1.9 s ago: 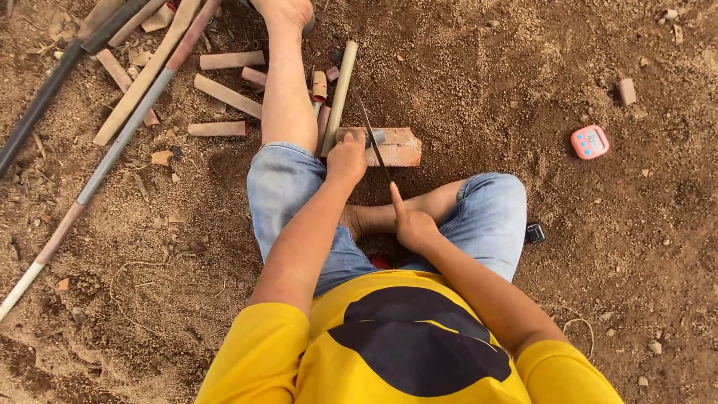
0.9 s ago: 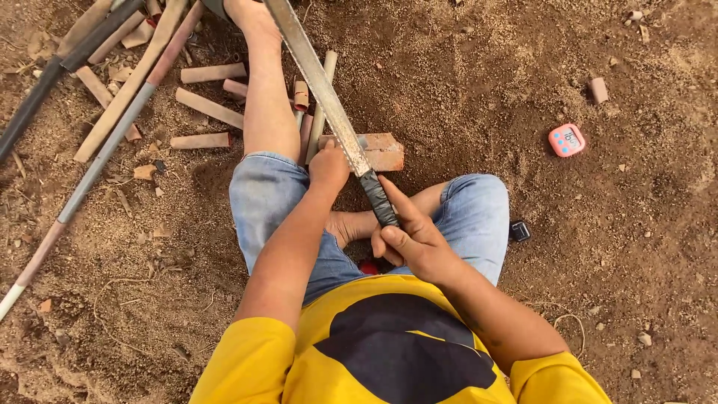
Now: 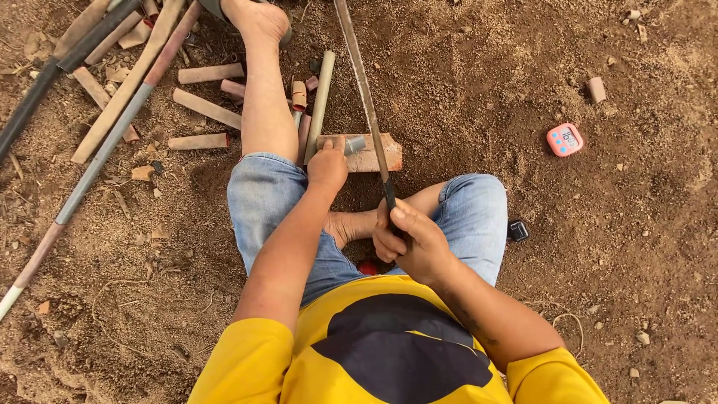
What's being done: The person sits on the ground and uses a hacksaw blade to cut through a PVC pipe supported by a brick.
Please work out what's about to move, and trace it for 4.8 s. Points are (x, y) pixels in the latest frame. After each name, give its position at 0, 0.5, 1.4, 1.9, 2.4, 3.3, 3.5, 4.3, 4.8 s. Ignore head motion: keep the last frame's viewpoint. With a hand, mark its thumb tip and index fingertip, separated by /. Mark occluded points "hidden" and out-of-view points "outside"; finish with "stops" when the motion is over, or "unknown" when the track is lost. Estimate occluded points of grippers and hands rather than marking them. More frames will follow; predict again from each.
hacksaw blade with black taped handle: (369, 109) (368, 109) (339, 120) (364, 113) (366, 145) (359, 155) (369, 171) (356, 149) (363, 158)
right hand: (396, 213)/(383, 222) (418, 198)/(387, 221) (383, 217)/(364, 210) (394, 195)/(379, 218) (387, 200)/(384, 187) (388, 222)/(380, 189) (399, 234)/(388, 201) (383, 213)/(375, 180) (387, 222)/(382, 187)

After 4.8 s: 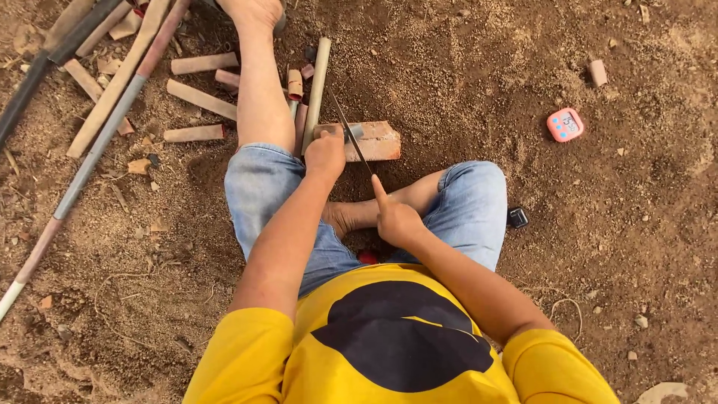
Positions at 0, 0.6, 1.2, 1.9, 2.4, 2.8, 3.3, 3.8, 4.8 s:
hacksaw blade with black taped handle: (358, 149) (351, 140) (349, 138) (356, 161) (359, 159) (352, 141) (353, 140) (357, 143) (350, 132)
right hand: (383, 213)/(377, 178) (377, 204)/(373, 170) (374, 204)/(372, 167) (380, 225)/(373, 190) (379, 220)/(375, 186) (376, 206)/(371, 168) (379, 209)/(373, 166) (376, 211)/(375, 169) (366, 206)/(368, 162)

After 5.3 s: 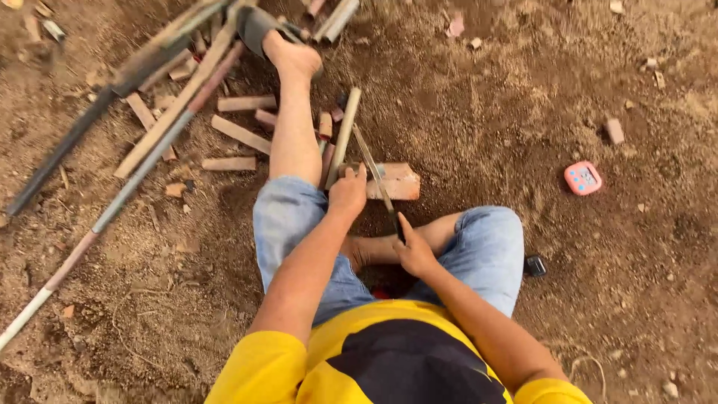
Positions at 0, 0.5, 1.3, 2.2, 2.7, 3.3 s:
left hand: (357, 189)/(360, 167) (355, 182)/(353, 168) (355, 176)/(353, 163) (357, 176)/(356, 162) stops
right hand: (399, 243)/(400, 215) (402, 246)/(402, 215) (392, 238)/(388, 205) (399, 249)/(391, 216) (397, 243)/(392, 209) (401, 238)/(396, 204)

